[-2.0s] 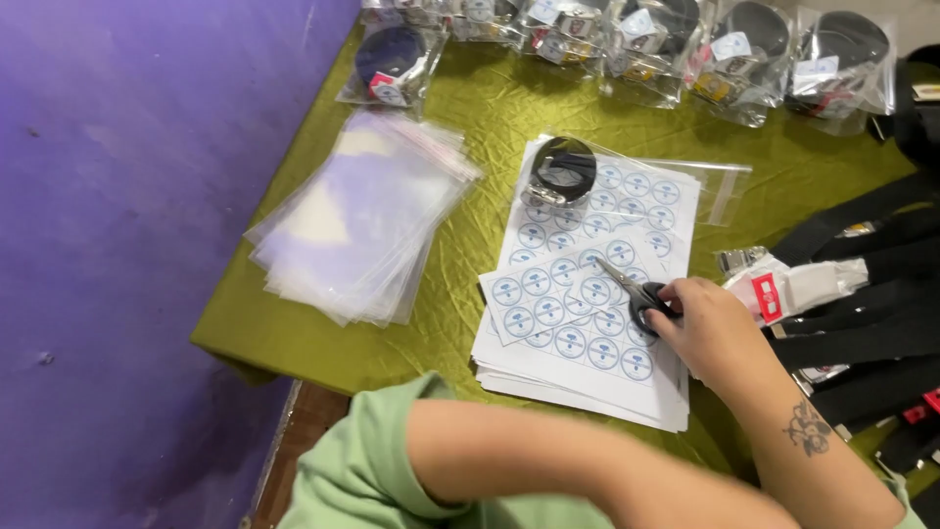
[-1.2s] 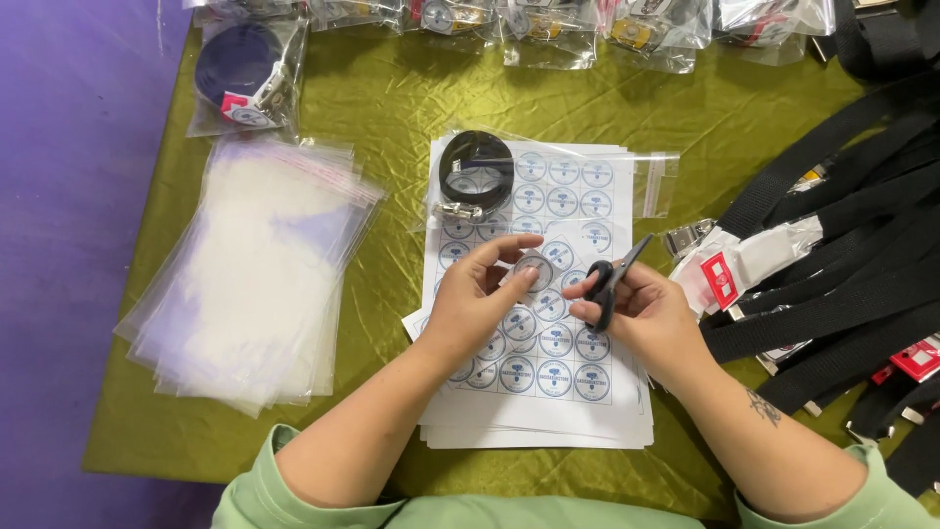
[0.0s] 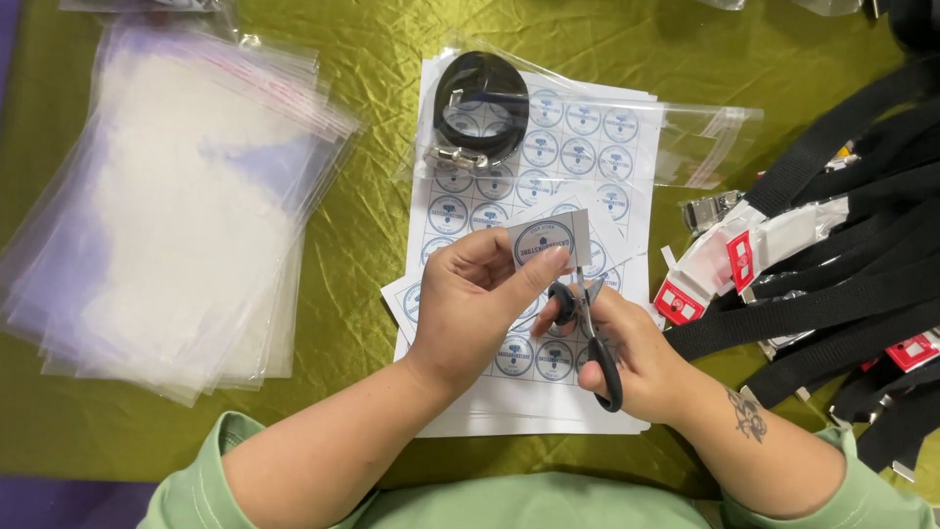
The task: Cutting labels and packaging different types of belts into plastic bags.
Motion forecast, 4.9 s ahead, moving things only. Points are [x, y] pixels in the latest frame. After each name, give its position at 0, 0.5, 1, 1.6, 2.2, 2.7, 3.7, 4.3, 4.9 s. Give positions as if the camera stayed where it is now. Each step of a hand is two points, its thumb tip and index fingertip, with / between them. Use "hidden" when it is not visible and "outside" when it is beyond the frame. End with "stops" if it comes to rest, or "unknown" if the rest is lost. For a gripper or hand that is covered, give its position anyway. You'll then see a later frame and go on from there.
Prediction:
black-handled scissors: [587, 326] [589, 330] [589, 328] [589, 324] [583, 315] [579, 317] [583, 316] [581, 312] [601, 265]
small cut-out label with blue logo: [548, 244] [559, 256] [561, 258] [560, 259] [556, 257] [545, 265] [553, 276] [552, 273] [532, 290]
left hand: [553, 258]/[549, 260] [574, 270]/[572, 272] [577, 274]/[575, 279] [576, 275]/[573, 274] [569, 276]/[564, 265] [552, 262]/[544, 258] [571, 270]/[565, 271] [571, 271]/[562, 274] [550, 286]/[547, 272]
right hand: [583, 387]/[547, 315] [575, 376]/[549, 312] [569, 373]/[550, 306] [570, 366]/[549, 314] [561, 351]/[555, 332] [552, 350]/[554, 338] [555, 347]/[559, 337] [558, 338]/[562, 334] [599, 299]/[608, 275]

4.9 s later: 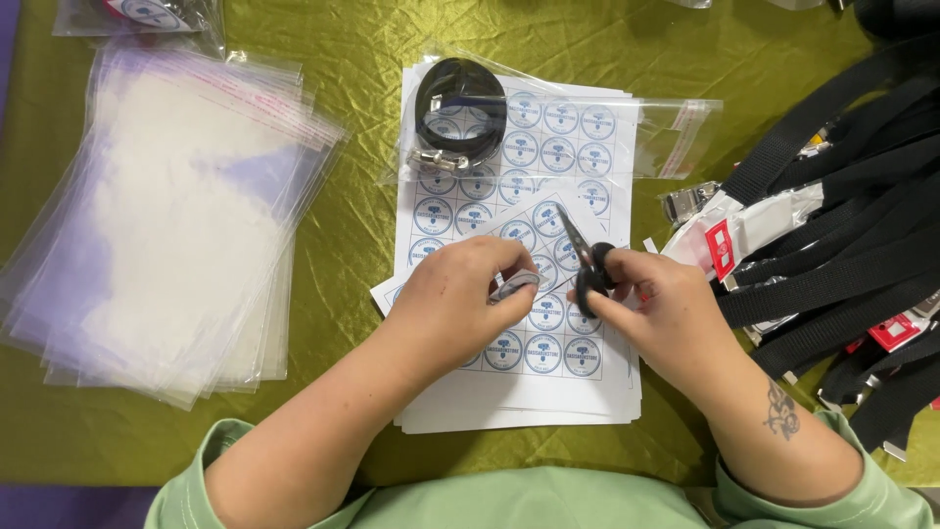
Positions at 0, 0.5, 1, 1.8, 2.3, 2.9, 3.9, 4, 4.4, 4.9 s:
black-handled scissors: [585, 260] [566, 266] stops
small cut-out label with blue logo: [515, 285] [548, 298] [560, 301] [654, 233] [659, 150] [563, 153] [495, 173] [495, 173] [482, 166] [459, 182]
clear plastic bag with coiled black belt: [468, 115] [468, 115] [468, 115] [468, 115] [459, 121] [460, 122] [493, 144] stops
left hand: [533, 280]/[530, 267] [550, 309]/[555, 275] [550, 310]/[574, 273] [515, 233]/[514, 194] [396, 152]/[387, 107] [404, 167]/[411, 126] [446, 196]/[449, 145] [460, 205]/[449, 142] [478, 207]/[457, 142] [483, 207]/[461, 142]
right hand: [583, 292]/[591, 269] [591, 286]/[582, 270] [590, 300]/[586, 275] [652, 254]/[658, 242] [682, 154]/[688, 152] [588, 167]/[585, 152] [518, 177]/[513, 169] [518, 175]/[512, 168] [511, 171]/[501, 160] [497, 177]/[470, 186]

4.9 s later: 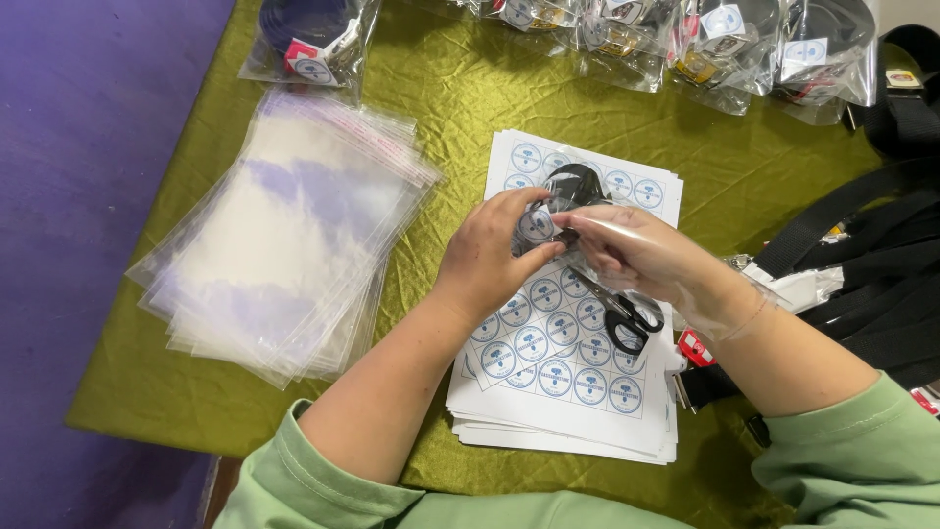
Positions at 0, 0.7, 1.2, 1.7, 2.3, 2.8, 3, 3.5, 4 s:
clear plastic bag with coiled black belt: [573, 198] [578, 202] [581, 204] [579, 203] [576, 203] [573, 202] [557, 187] [536, 159] [544, 185]
left hand: [558, 246]/[546, 191] [562, 252]/[552, 198] [559, 252]/[556, 199] [514, 229]/[513, 190] [512, 230]/[517, 210] [503, 225]/[516, 208] [486, 208]/[496, 192] [497, 186]/[471, 212] [526, 206]/[517, 209]
right hand: [574, 223]/[547, 227] [570, 234]/[545, 232] [571, 229]/[540, 231] [570, 221]/[536, 231] [566, 233]/[541, 232] [569, 235]/[543, 228] [604, 220]/[577, 208] [783, 163]/[782, 137] [622, 188]/[614, 197]

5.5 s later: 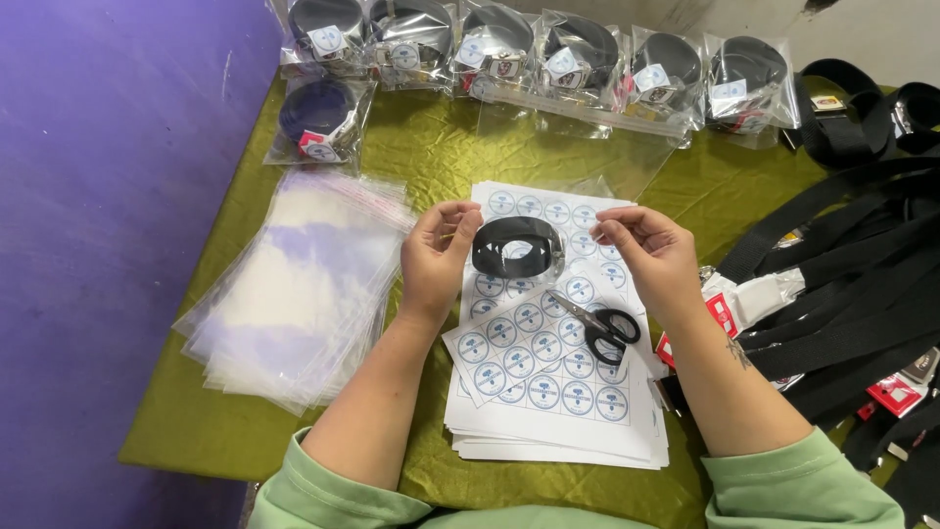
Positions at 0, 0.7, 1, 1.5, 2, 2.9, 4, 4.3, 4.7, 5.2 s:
clear plastic bag with coiled black belt: [523, 242] [519, 254] [520, 258] [520, 260] [513, 266] [511, 222] [541, 239] [521, 228] [334, 87] [319, 99]
left hand: [476, 214]/[475, 212] [465, 207]/[466, 220] [471, 217]/[465, 203] [480, 226]/[476, 219] [474, 218]/[474, 219] [483, 216]/[488, 207] [514, 246]/[501, 226] [489, 227]/[478, 213] [309, 91]/[297, 82] [290, 100]/[287, 95]
right hand: [605, 225]/[601, 217] [607, 226]/[612, 210] [604, 226]/[617, 202] [604, 228]/[603, 219] [590, 240]/[591, 227] [609, 224]/[598, 226] [568, 245]/[564, 228] [588, 228]/[569, 224] stops

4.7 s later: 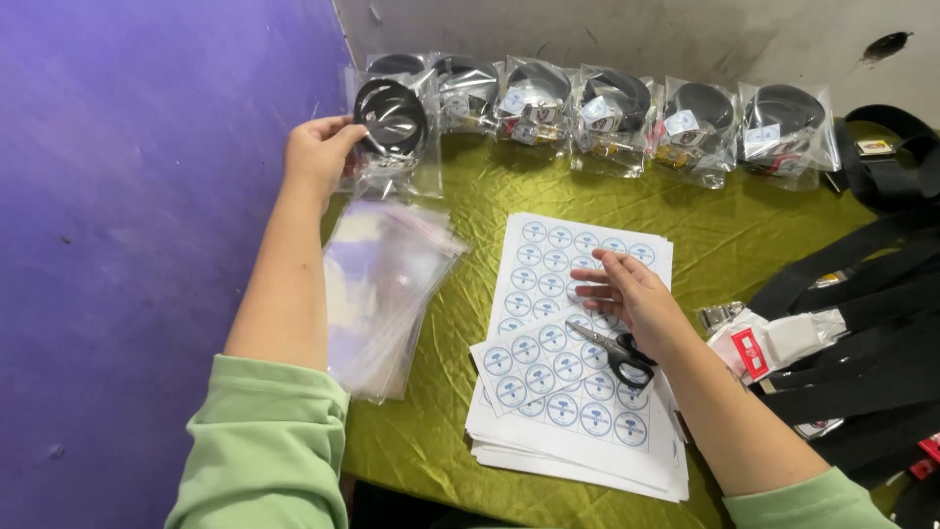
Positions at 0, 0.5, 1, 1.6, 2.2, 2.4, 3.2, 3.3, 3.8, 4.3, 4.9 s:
clear plastic bag with coiled black belt: [392, 126] [382, 138] [387, 142] [395, 139] [397, 139] [393, 140] [380, 143] stops
black belt with metal buckle and red tag: [861, 317] [861, 317] [861, 317] [861, 317] [861, 317] [861, 317] [855, 316] [854, 316] [846, 316] [818, 257] [610, 291]
left hand: [373, 130]/[365, 123] [359, 139]/[357, 135] [362, 140]/[357, 132] [424, 126]/[411, 104] [427, 128]/[412, 104] [453, 115]/[432, 76] [569, 332]/[570, 299] [567, 330]/[571, 299] unknown
right hand: [607, 252]/[592, 253] [606, 257]/[593, 256] [607, 258]/[594, 258] [607, 259]/[593, 258] [604, 257]/[590, 258] [602, 256]/[590, 257] [723, 267]/[718, 267] [747, 319]/[744, 302] [745, 307]/[754, 313] [768, 279]/[770, 279] [602, 302]/[617, 303]

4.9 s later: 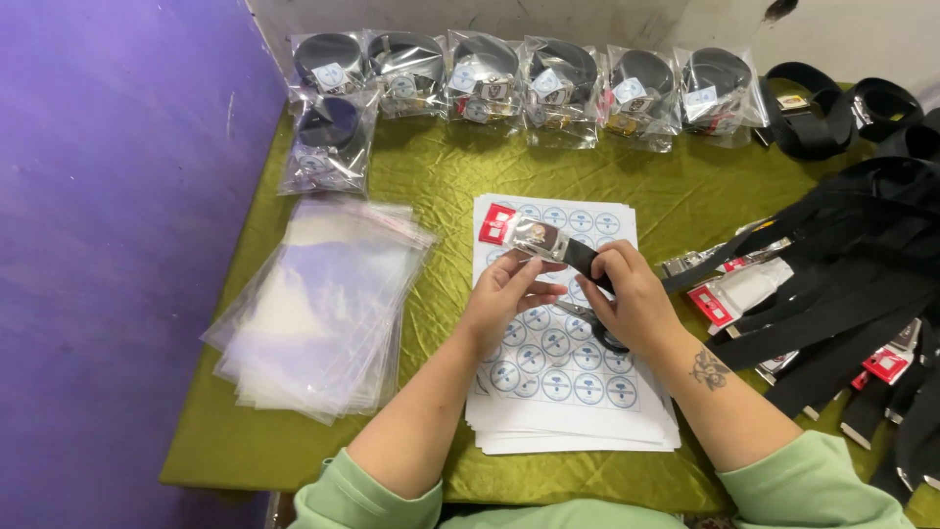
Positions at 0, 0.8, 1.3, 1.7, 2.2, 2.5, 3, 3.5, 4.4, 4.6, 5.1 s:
black belt with metal buckle and red tag: [590, 263] [596, 278] [590, 285] [575, 276] [574, 280] [577, 277] [579, 298] [578, 294] [583, 282] [591, 290] [582, 258]
left hand: [540, 260]/[549, 258] [534, 267]/[532, 267] [531, 262]/[525, 251] [496, 243]/[512, 242] [518, 256]/[534, 248] [502, 244]/[519, 249] [574, 295]/[566, 287] [549, 275]/[543, 292] [529, 275]/[547, 254] [566, 291]/[555, 292] [483, 242]/[494, 232]
right hand: [586, 276]/[601, 275] [575, 286]/[583, 260] [578, 289]/[583, 276] [583, 285]/[581, 272] [590, 276]/[587, 270] [592, 274]/[587, 271] [581, 292]/[577, 293] [597, 281]/[597, 300] [601, 271]/[617, 290] [598, 279]/[610, 297] [625, 252]/[629, 279]

